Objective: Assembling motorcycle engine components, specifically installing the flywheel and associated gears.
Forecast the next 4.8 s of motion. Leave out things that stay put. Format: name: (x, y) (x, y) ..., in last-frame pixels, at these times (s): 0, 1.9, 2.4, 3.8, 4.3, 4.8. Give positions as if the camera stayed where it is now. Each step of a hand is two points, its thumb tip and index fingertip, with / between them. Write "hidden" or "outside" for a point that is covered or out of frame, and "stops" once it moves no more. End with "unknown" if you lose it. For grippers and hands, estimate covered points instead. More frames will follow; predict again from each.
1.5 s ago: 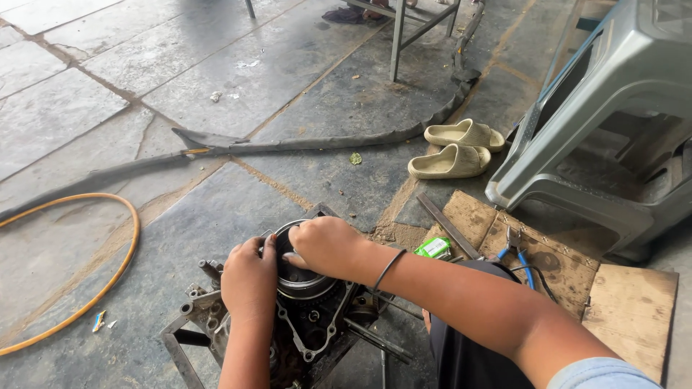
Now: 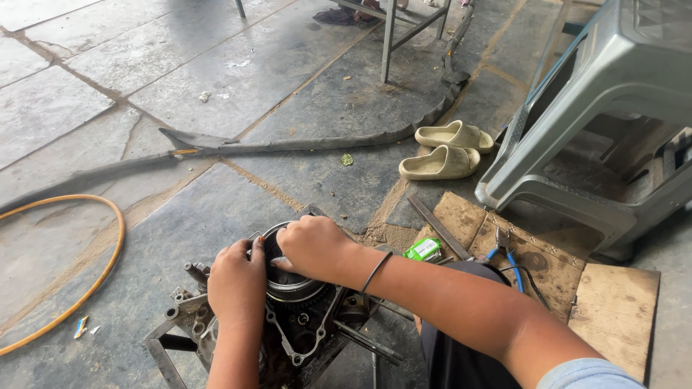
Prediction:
steel flange nut: hidden (299, 269) (300, 254) hidden hidden (292, 261)
right hand: (279, 269)/(294, 244) (297, 265)/(316, 250) (305, 260)/(296, 247) (271, 264)/(285, 250) (275, 263)/(295, 247) (297, 263)/(294, 247)

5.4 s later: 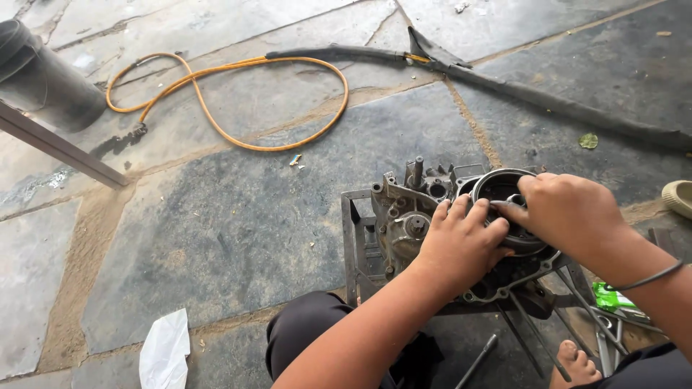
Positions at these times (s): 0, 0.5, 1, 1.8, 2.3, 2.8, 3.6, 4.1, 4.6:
steel flange nut: hidden hidden (507, 209) (514, 208) (519, 208) (516, 208) hidden hidden (503, 231)
left hand: (506, 254)/(499, 225) (497, 251)/(494, 217) (494, 250)/(495, 217) (497, 246)/(495, 211) (499, 244)/(494, 175) (498, 239)/(502, 176) (481, 236)/(488, 176) (495, 249)/(496, 184) (578, 388)/(562, 369)
right hand: (505, 205)/(534, 198) (507, 214)/(521, 213) (516, 215)/(515, 206) (495, 212)/(515, 177) (523, 227)/(526, 192) (529, 216)/(520, 195) (488, 211)/(502, 196) (508, 225)/(520, 211) (507, 245)/(507, 226)

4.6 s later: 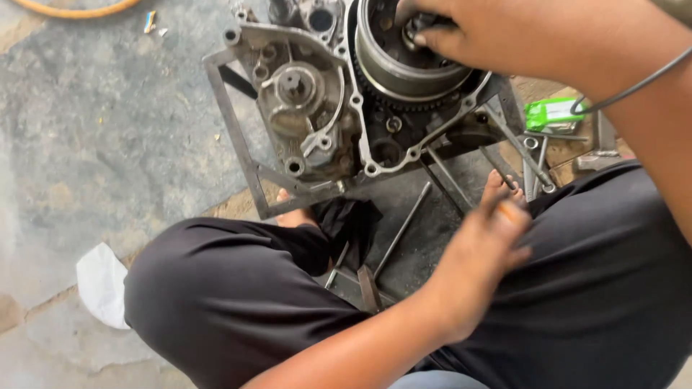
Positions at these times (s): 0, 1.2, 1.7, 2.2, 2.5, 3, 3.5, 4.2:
steel flange nut: (416, 30) (583, 49) (566, 106) (571, 97) (560, 90) (582, 32) outside outside
left hand: (513, 212)/(499, 187) (411, 141)/(499, 121) (435, 149)/(521, 130) (464, 110)/(484, 110) (457, 95)/(482, 98) (459, 130)/(502, 130) outside outside
right hand: (425, 52)/(422, 20) (603, 37)/(577, 48) (575, 95)/(550, 103) (585, 80)/(559, 83) (577, 76)/(544, 84) (588, 7)/(553, 27) outside outside

